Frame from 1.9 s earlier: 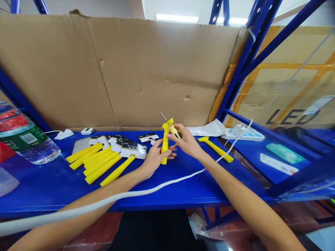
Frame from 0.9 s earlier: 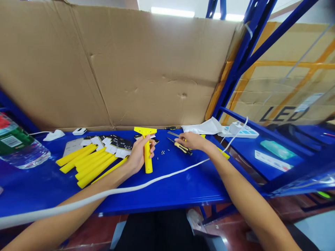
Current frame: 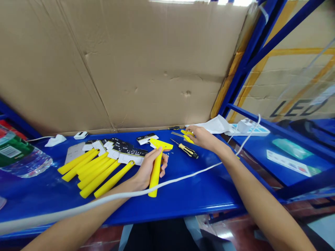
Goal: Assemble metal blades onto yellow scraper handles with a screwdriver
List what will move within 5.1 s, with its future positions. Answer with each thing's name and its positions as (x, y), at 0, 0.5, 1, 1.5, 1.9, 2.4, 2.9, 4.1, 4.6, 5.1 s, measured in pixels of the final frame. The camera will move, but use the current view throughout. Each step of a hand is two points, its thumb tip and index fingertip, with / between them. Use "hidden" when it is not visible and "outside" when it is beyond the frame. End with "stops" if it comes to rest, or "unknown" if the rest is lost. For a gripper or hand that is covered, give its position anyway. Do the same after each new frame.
yellow scraper handle: (156, 169) (157, 172) (155, 174) (155, 177) (149, 176) (146, 180) (147, 183) stops
yellow clamp plate: (187, 132) (177, 126) (161, 143) (162, 147) (157, 147) (158, 152) (160, 153) stops
metal scraper blade: (177, 134) (177, 134) (177, 134) (177, 134) (177, 133) (173, 129) (180, 118) (160, 146) (159, 146) (162, 149)
left hand: (166, 146)/(167, 152) (170, 149)/(169, 157) (168, 148)/(169, 157) (167, 147)/(170, 157) (164, 150)/(162, 160) (164, 153)/(162, 164) (165, 153)/(163, 165) (166, 155)/(163, 166) (165, 154)/(163, 167) (164, 152)/(163, 166)
right hand: (188, 135)/(185, 132) (181, 125)/(187, 124) (166, 143)/(168, 143) (166, 149)/(167, 150) (179, 133)/(177, 132) (174, 132)/(175, 130) (177, 116)/(180, 118) (159, 147)/(160, 149) (158, 148)/(159, 150) (158, 149)/(159, 152)

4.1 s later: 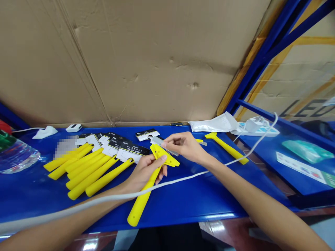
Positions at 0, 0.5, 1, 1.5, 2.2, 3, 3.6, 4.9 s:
yellow scraper handle: (146, 189) (146, 189) (147, 188) (150, 186) (149, 187) (152, 191) (148, 180) (143, 178)
yellow clamp plate: (164, 156) (164, 156) (163, 155) (162, 153) (162, 154) (163, 156) (165, 152) (154, 150)
metal scraper blade: (162, 144) (161, 144) (164, 148) (166, 149) (165, 149) (165, 149) (169, 147) (156, 146)
left hand: (169, 155)/(165, 168) (169, 154)/(165, 168) (168, 152)/(165, 167) (168, 153)/(165, 164) (165, 153)/(164, 168) (168, 159)/(165, 171) (170, 155)/(167, 170) (159, 151)/(157, 162)
right hand: (162, 145)/(162, 147) (160, 147)/(162, 148) (160, 147)/(161, 151) (162, 146)/(161, 147) (161, 149)/(160, 148) (161, 152)/(160, 151) (164, 148)/(166, 147) (172, 151)/(171, 154)

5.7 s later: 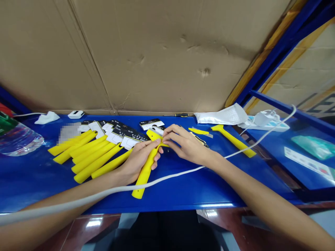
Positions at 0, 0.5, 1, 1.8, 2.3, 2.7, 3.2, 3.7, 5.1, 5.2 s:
yellow scraper handle: (147, 166) (146, 166) (146, 163) (145, 163) (146, 163) (146, 164) (147, 173) (147, 173) (146, 169) (146, 169)
yellow clamp plate: (157, 138) (155, 138) (156, 136) (157, 136) (156, 136) (159, 138) (168, 151) (169, 152) (166, 145) (166, 144)
metal scraper blade: (158, 133) (157, 134) (157, 132) (158, 132) (159, 132) (161, 133) (173, 149) (174, 150) (169, 142) (170, 142)
small metal screw: (163, 141) (162, 141) (162, 139) (162, 139) (163, 139) (164, 140) (172, 156) (172, 158) (170, 151) (170, 149)
small metal screw: hidden hidden hidden hidden (167, 146) (170, 139) (163, 144) (164, 145) (161, 139) (161, 138)
left hand: (164, 139)/(163, 148) (161, 139)/(161, 147) (160, 136)/(158, 147) (162, 138)/(159, 145) (161, 137)/(159, 145) (162, 139)/(160, 148) (171, 151)/(166, 167) (173, 153)/(168, 169) (170, 145)/(165, 160) (171, 146)/(167, 155)
right hand: (166, 142)/(163, 145) (168, 147)/(163, 147) (176, 136)/(172, 134) (174, 147)/(172, 146) (168, 146)/(167, 146) (170, 139)/(169, 139) (162, 145)/(164, 146) (164, 147)/(165, 137) (166, 143)/(165, 144) (166, 142)/(166, 142)

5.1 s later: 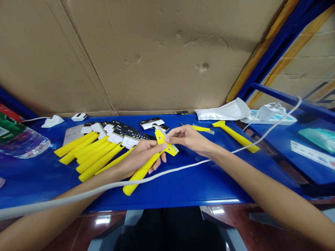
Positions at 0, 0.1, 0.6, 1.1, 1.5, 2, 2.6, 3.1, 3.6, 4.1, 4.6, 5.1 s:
yellow scraper handle: (146, 167) (147, 167) (161, 141) (160, 137) (143, 149) (145, 153) (144, 151) (144, 151) (142, 147) (145, 154) stops
yellow clamp plate: (165, 143) (165, 142) (169, 136) (167, 133) (159, 123) (164, 129) (159, 127) (158, 128) (156, 125) (161, 131) (161, 133) (159, 130)
metal scraper blade: (169, 140) (169, 139) (172, 133) (170, 130) (162, 117) (166, 123) (161, 122) (160, 123) (157, 121) (163, 127) (162, 128) (160, 126)
left hand: (169, 143)/(165, 158) (170, 144)/(166, 153) (158, 149)/(173, 143) (162, 149)/(170, 144) (158, 132)/(151, 125) (157, 137)/(153, 130) (157, 134)/(154, 127) (158, 134)/(154, 127) (155, 132)/(151, 125) (161, 136)/(157, 132) (162, 138)/(159, 135) (158, 136)/(154, 132)
right hand: (165, 141)/(165, 142) (165, 140)/(165, 140) (168, 134)/(170, 135) (171, 121)/(165, 129) (177, 136)/(176, 133) (176, 140)/(176, 141) (174, 138)/(174, 139) (173, 137)/(173, 140) (177, 123)/(176, 125) (174, 135)/(169, 136) (172, 137)/(172, 137) (176, 139)/(172, 139)

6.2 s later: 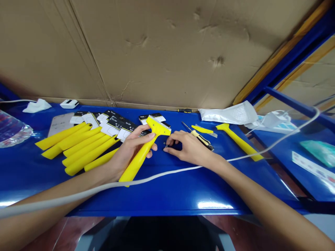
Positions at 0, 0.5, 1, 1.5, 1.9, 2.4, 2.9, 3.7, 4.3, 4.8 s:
yellow scraper handle: (141, 155) (139, 152) (138, 151) (138, 153) (140, 154) (141, 156) (141, 161) (141, 160) (142, 162) (142, 164)
yellow clamp plate: (158, 128) (156, 125) (155, 124) (156, 125) (159, 128) (161, 129) (162, 132) (163, 130) (165, 132) (164, 133)
metal scraper blade: (160, 123) (158, 120) (157, 119) (159, 120) (162, 123) (164, 124) (165, 126) (166, 124) (168, 127) (167, 127)
small metal nut: hidden hidden (172, 143) (180, 127) (187, 121) (177, 132) (171, 138) (172, 135) (173, 137) (172, 140)
left hand: (158, 135)/(155, 127) (157, 133)/(153, 125) (156, 130)/(152, 125) (157, 132)/(152, 126) (159, 134)/(155, 128) (162, 135)/(156, 130) (164, 140)/(158, 132) (166, 138)/(159, 130) (166, 140)/(162, 134) (165, 141)/(162, 135)
right hand: (165, 149)/(168, 147) (167, 147)/(167, 148) (176, 144)/(173, 147) (183, 131)/(179, 128) (188, 120)/(187, 119) (177, 131)/(177, 132) (173, 138)/(172, 138) (173, 135)/(175, 137) (175, 138)/(177, 140) (172, 141)/(178, 142)

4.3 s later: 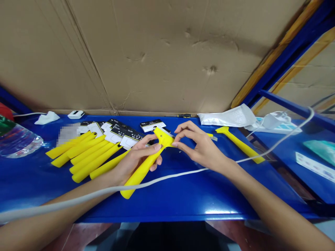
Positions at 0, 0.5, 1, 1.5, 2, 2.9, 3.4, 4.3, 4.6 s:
yellow scraper handle: (143, 167) (144, 169) (143, 169) (143, 170) (143, 169) (142, 165) (141, 163) stops
yellow clamp plate: (164, 138) (164, 139) (163, 139) (164, 140) (164, 140) (162, 138) (162, 135) stops
metal scraper blade: (166, 133) (166, 133) (165, 134) (166, 135) (166, 135) (164, 133) (164, 130) stops
left hand: (165, 146)/(162, 140) (164, 146)/(162, 141) (164, 147)/(161, 140) (164, 148)/(162, 141) (165, 148)/(163, 140) (160, 144)/(159, 138) (157, 141)/(155, 134) stops
right hand: (174, 143)/(176, 145) (171, 146)/(177, 147) (172, 146)/(176, 147) (173, 145)/(178, 148) (171, 146)/(175, 147) (176, 147)/(169, 146) (182, 137)/(176, 135) (183, 137)/(177, 136) (182, 135)/(179, 136)

